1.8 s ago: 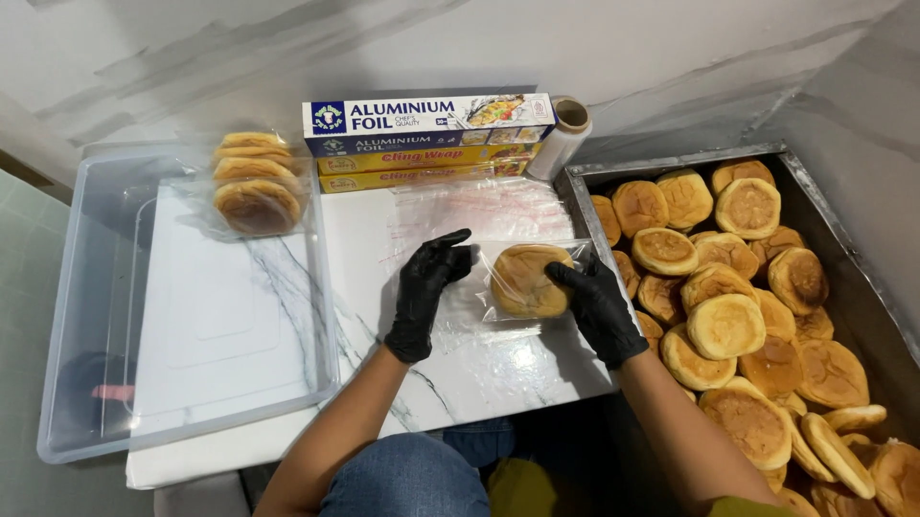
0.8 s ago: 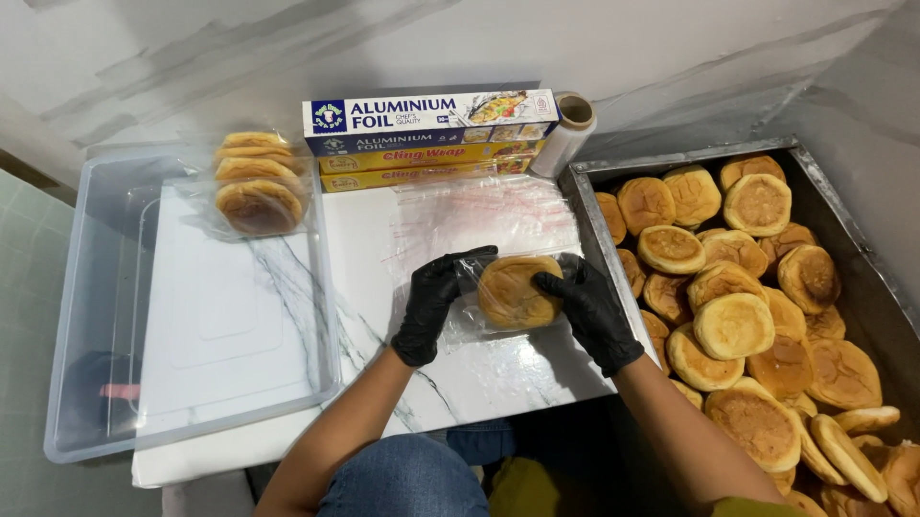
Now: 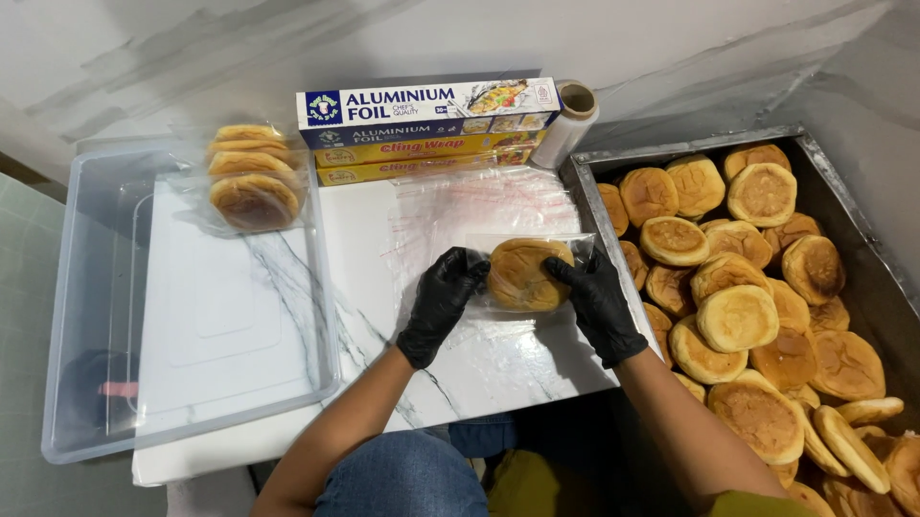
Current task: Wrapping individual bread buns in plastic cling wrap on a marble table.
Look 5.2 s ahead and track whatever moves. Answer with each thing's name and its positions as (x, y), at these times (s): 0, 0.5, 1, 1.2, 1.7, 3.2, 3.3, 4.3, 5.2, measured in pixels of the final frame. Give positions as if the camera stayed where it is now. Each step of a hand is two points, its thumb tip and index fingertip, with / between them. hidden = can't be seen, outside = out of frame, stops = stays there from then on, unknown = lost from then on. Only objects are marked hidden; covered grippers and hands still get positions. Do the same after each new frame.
bread bun in clear plastic wrapper: (528, 274) (531, 270) (541, 260) (517, 271) (478, 254) (480, 256) (481, 256) (488, 262) (507, 281)
left hand: (493, 267)/(483, 261) (484, 266)/(480, 266) (473, 271)/(489, 242) (528, 313)/(523, 277) (473, 252)/(473, 234) (471, 255)/(472, 235) (473, 256)/(475, 237) (484, 257)/(482, 242) (466, 239)/(482, 226)
right hand: (530, 255)/(545, 242) (537, 248)/(553, 232) (552, 231)/(548, 230) (531, 246)/(531, 238) (554, 257)/(549, 247) (533, 264)/(543, 255) (534, 264)/(544, 255) (544, 260)/(552, 251) (511, 286)/(526, 265)

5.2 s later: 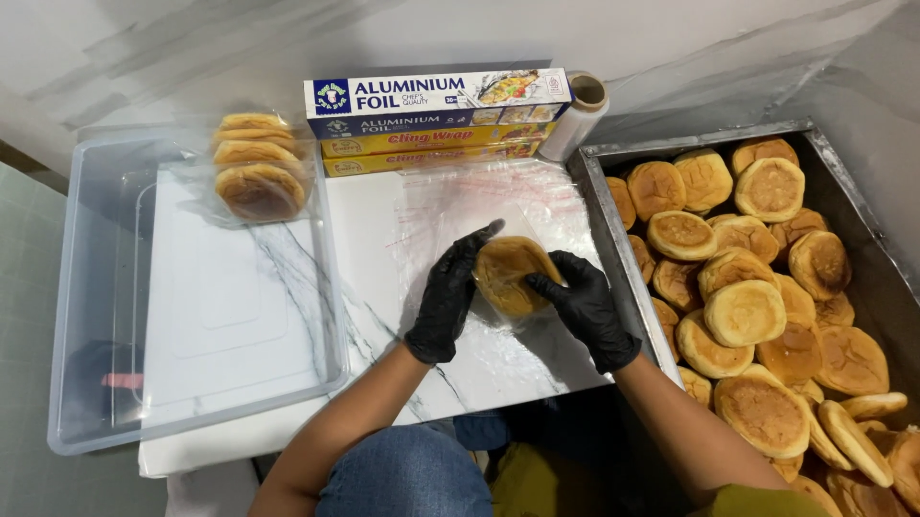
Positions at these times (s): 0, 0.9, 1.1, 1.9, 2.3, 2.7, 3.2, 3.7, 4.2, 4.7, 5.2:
bread bun in clear plastic wrapper: (515, 276) (511, 261) (505, 257) (511, 273) (514, 274) (509, 268) (518, 272) (533, 264) (560, 243) (523, 274) (510, 287)
left hand: (475, 233)/(490, 220) (502, 254)/(506, 233) (485, 250)/(492, 234) (521, 293)/(508, 242) (480, 258)/(509, 247) (483, 258)/(501, 240) (500, 257)/(499, 233) (502, 258)/(504, 226) (513, 290)/(513, 289) (537, 265)/(534, 254) (485, 233)/(487, 226)
right hand: (518, 280)/(533, 259) (528, 266)/(535, 247) (553, 272)/(544, 254) (543, 286)/(534, 278) (543, 279)/(537, 267) (541, 274)/(538, 256) (515, 279)/(526, 261) (526, 268)/(539, 253) (554, 235)/(562, 227) (521, 277)/(529, 260) (512, 294)/(522, 266)

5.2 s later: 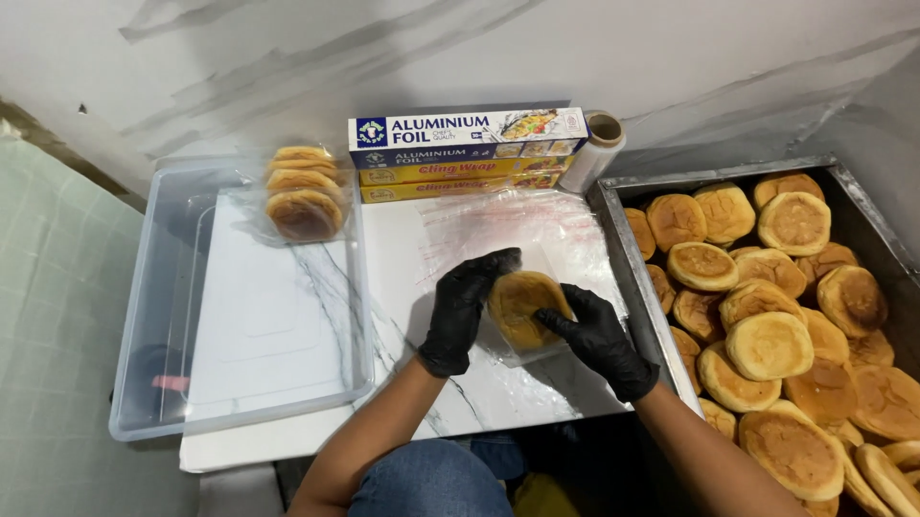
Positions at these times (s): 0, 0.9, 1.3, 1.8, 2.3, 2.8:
bread bun in clear plastic wrapper: (528, 309) (529, 316) (530, 312) (290, 218) (317, 234) (311, 225)
left hand: (504, 256)/(506, 250) (521, 302)/(538, 268) (526, 294)/(515, 292) (259, 232)/(272, 202) (313, 230)/(316, 202) (298, 226)/(289, 192)
right hand: (530, 317)/(541, 290) (535, 329)/(534, 305) (534, 326)/(530, 297) (556, 287)/(559, 278) stops

